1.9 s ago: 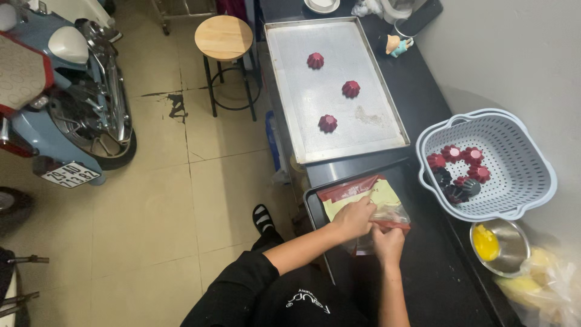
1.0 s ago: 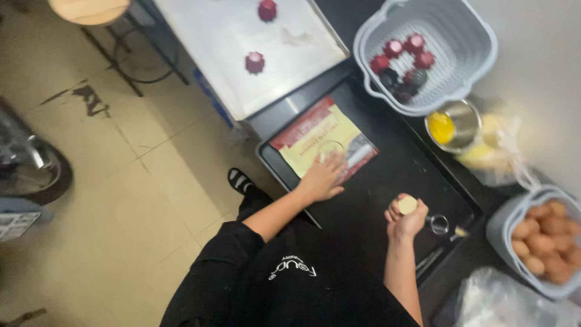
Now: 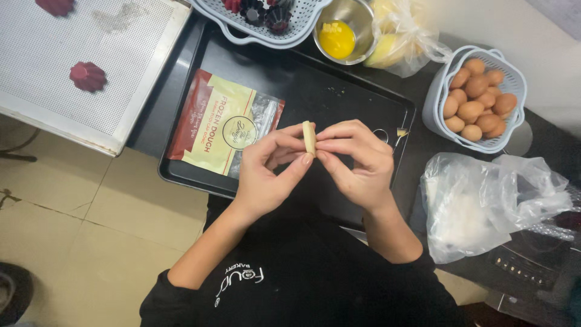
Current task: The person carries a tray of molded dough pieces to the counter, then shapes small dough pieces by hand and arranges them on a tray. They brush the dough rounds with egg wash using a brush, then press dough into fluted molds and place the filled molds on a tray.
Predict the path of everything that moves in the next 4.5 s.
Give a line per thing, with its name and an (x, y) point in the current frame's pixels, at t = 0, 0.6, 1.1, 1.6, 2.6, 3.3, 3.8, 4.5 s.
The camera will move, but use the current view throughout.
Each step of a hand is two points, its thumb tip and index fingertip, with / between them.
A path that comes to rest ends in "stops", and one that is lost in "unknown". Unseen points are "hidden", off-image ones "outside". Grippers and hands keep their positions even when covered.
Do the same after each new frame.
stack of dough rounds: (309, 138) (329, 127) (330, 125) (322, 132) (277, 110) (286, 128) (297, 126) (300, 125)
left hand: (308, 159)/(306, 146) (325, 153)/(324, 140) (326, 152)/(326, 138) (318, 163)/(314, 147) (280, 142)/(274, 133) (290, 152)/(286, 140) (301, 148)/(296, 137) (303, 148)/(296, 138)
right hand: (317, 152)/(320, 143) (337, 147)/(341, 137) (339, 148)/(342, 135) (335, 151)/(338, 141) (295, 122)/(298, 114) (301, 147)/(296, 132) (315, 144)/(310, 131) (317, 142)/(312, 129)

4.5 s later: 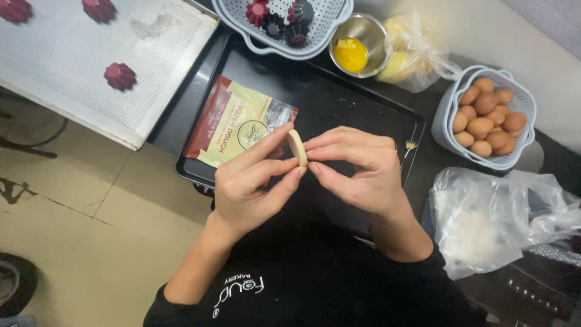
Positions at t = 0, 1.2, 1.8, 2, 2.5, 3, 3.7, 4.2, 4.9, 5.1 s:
stack of dough rounds: (298, 147) (315, 169) (307, 161) (310, 157) (349, 173) (354, 178) (359, 179) (362, 176) (358, 179) (357, 182)
left hand: (300, 169)/(293, 159) (318, 184)/(316, 155) (303, 157)/(311, 150) (302, 149)/(314, 144) (341, 180)/(349, 159) (347, 192)/(356, 163) (352, 200)/(357, 155) (358, 197)/(355, 182) (356, 196)/(352, 184) (355, 198)/(349, 187)
right hand: (313, 164)/(308, 153) (322, 180)/(327, 177) (356, 175)/(351, 173) (364, 179)/(369, 174) (349, 190)/(361, 176) (356, 196)/(363, 187) (365, 198)/(371, 188) (364, 199)/(374, 187) (360, 200)/(368, 190) (360, 202)/(366, 193)

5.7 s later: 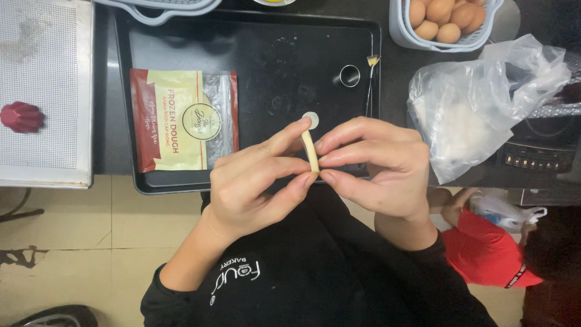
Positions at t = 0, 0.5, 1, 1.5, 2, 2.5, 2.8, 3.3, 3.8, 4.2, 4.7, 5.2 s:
stack of dough rounds: (310, 152) (309, 152) (308, 154) (312, 150) (315, 152) (326, 153) (320, 167) (292, 140) (336, 153) (354, 157) (365, 168) (368, 201)
thin dough round: hidden hidden hidden hidden hidden (327, 160) (333, 157) (339, 127) stops
left hand: (312, 171)/(302, 163) (311, 169)/(301, 162) (309, 171)/(299, 165) (313, 166)/(304, 160) (312, 172)/(305, 158) (328, 170)/(320, 156) (315, 175)/(314, 137) (283, 143)/(288, 116) (326, 169)/(330, 158) (344, 172)/(348, 161) (351, 183)/(358, 170) (356, 200)/(364, 177)
right hand: (322, 174)/(324, 158) (323, 170)/(323, 156) (322, 172)/(323, 159) (324, 162)/(330, 156) (321, 179)/(326, 156) (338, 160)/(346, 157) (351, 151)/(344, 151) (357, 132)/(367, 126) (342, 169)/(347, 160) (362, 176)/(366, 167) (369, 189)/(379, 182) (396, 222)/(403, 219)

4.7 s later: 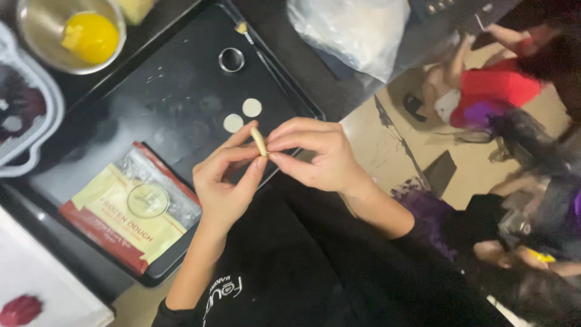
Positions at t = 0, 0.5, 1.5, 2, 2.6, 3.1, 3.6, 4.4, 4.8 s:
stack of dough rounds: (259, 142) (280, 166) (312, 144) (278, 146) (213, 155) (197, 180) (215, 167) (231, 153) (238, 148)
thin dough round: hidden (330, 163) (370, 145) (361, 132) (288, 139) (208, 97) stops
left hand: (263, 159)/(259, 146) (274, 170)/(269, 147) (316, 157)/(300, 129) (271, 148)/(269, 136) (197, 168)/(200, 143) (191, 193)/(181, 171) (230, 183)/(219, 172) (242, 171)/(235, 166) (249, 168)/(242, 160)
right hand: (273, 156)/(272, 146) (312, 164)/(314, 158) (317, 151)/(322, 139) (323, 121)/(315, 118) (274, 135)/(269, 130) (221, 92)/(217, 76) (232, 179)/(222, 171) (249, 163)/(242, 155) (257, 158)/(251, 150)

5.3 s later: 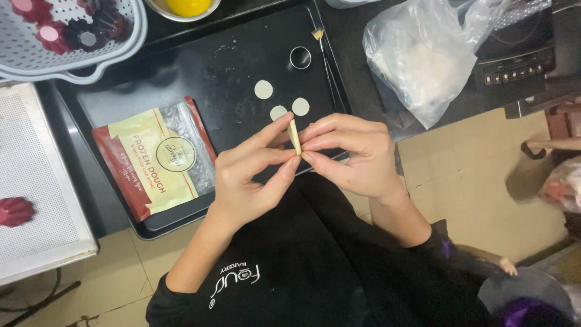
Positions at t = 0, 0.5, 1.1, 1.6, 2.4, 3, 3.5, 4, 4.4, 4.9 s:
stack of dough rounds: (295, 137) (293, 135) (294, 133) (300, 127) (301, 127) (301, 128) (303, 130) (298, 128) (287, 122) (218, 128)
thin dough round: hidden hidden hidden hidden hidden hidden hidden (301, 143) (290, 124) (280, 107)
left hand: (295, 160)/(293, 151) (295, 158)/(291, 146) (296, 155)/(287, 145) (302, 151)/(297, 140) (303, 150)/(296, 141) (303, 152)/(298, 143) (303, 153)/(299, 145) (300, 148)/(293, 139) (289, 141)/(283, 136) (217, 119)/(220, 119)
right hand: (307, 153)/(305, 145) (305, 150)/(304, 141) (306, 149)/(303, 141) (311, 151)/(311, 135) (315, 146)/(313, 135) (317, 146)/(314, 137) (316, 150)/(314, 137) (310, 143)/(311, 136) (293, 129)/(297, 119) (295, 109)/(294, 107)

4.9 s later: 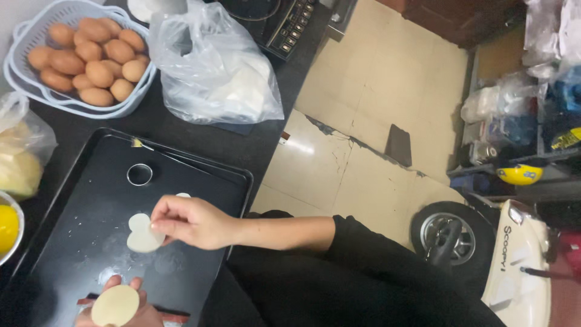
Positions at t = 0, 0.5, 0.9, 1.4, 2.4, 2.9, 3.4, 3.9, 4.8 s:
stack of dough rounds: (115, 306) (117, 293) (123, 256) (98, 256) (99, 258) (105, 257) (87, 289) (84, 322) (96, 240)
thin dough round: (145, 238) (186, 184) (145, 198) stops
thin dough round: hidden hidden hidden hidden hidden (121, 260) (98, 288) (147, 227) hidden
left hand: (104, 304)/(111, 297) (106, 309)/(106, 297) (127, 269)/(125, 262) (123, 270)/(110, 261) (124, 273)/(113, 270) (127, 269)/(116, 266) (114, 290)/(110, 297) outside (118, 256)/(109, 247)
right hand: (154, 231)/(154, 228) (186, 184)/(180, 176) (147, 215)/(142, 210) (125, 256)/(107, 254) (129, 256)/(111, 255) (124, 252)/(113, 251) (106, 286)/(102, 274) (146, 221)/(141, 215) (116, 244)/(99, 241)

